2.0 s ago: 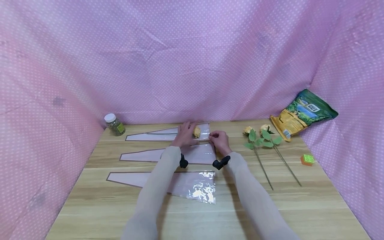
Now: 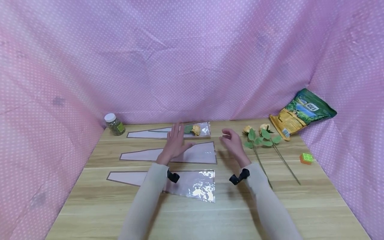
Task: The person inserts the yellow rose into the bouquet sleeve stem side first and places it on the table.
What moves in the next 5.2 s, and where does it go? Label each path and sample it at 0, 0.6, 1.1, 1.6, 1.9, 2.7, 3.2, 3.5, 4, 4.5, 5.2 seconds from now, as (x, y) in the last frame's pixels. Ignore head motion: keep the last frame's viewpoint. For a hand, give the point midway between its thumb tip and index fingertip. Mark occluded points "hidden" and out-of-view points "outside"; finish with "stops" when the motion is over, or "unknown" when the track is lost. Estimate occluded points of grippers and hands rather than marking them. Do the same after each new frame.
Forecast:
clear tapered bouquet sleeve: (181, 154) (181, 154) (181, 154) (172, 154) stops
left hand: (187, 134) (190, 159) (193, 163) (194, 164) unknown
right hand: (221, 135) (213, 160) (210, 163) (209, 162) (207, 158) (222, 143) (222, 143) (216, 143) (212, 143) (208, 148) (204, 145)

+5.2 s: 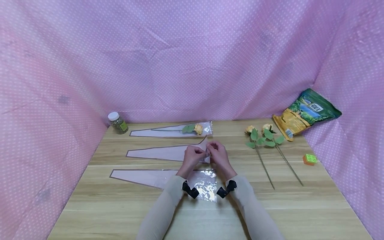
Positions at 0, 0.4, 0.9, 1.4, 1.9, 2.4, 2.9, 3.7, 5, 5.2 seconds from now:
right hand: (206, 145) (206, 145) (208, 145) (206, 145) (209, 145) (213, 144) (217, 150) (216, 151) (239, 145) (252, 145)

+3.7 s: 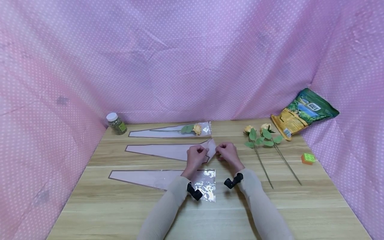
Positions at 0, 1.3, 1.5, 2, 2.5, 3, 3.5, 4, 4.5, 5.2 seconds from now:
yellow rose with leafy stem: (255, 148) (255, 148) (255, 148) (255, 148) (254, 148) (254, 147) (252, 145) (257, 141) (261, 137) (266, 139)
right hand: (215, 151) (237, 145) (250, 145) (260, 155) (259, 160) (259, 160) (257, 156) (257, 150) (261, 145) (261, 145)

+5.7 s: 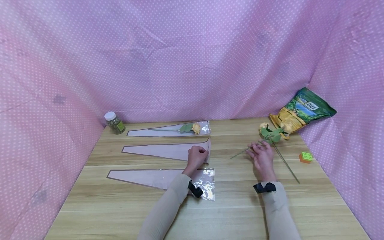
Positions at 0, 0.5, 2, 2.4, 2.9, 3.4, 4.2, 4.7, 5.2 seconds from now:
yellow rose with leafy stem: (266, 139) (258, 138) (242, 140) (239, 141) (234, 141) (234, 142) (235, 143) (233, 143) (229, 144)
right hand: (256, 144) (248, 139) (233, 141) (229, 142) (224, 144) (227, 143) (233, 143) (231, 143) (227, 144)

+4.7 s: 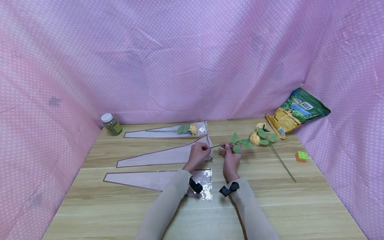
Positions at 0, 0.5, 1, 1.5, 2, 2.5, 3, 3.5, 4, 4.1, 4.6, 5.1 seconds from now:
clear tapered bouquet sleeve: (170, 157) (172, 156) (172, 154) (172, 154) (172, 152) (174, 152) stops
yellow rose with leafy stem: (230, 143) (226, 144) (223, 144) (223, 143) (223, 143) (223, 144) (219, 145) (216, 145) stops
right hand: (228, 143) (224, 144) (220, 145) (221, 145) (225, 145) (229, 144) (225, 144) (221, 144) (219, 144) (219, 144) (222, 145) (224, 146)

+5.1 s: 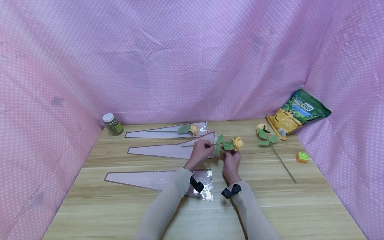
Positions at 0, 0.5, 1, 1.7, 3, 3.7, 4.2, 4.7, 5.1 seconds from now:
left hand: (213, 149) (213, 149) (213, 149) (214, 149) (215, 150) (207, 142) (205, 146) stops

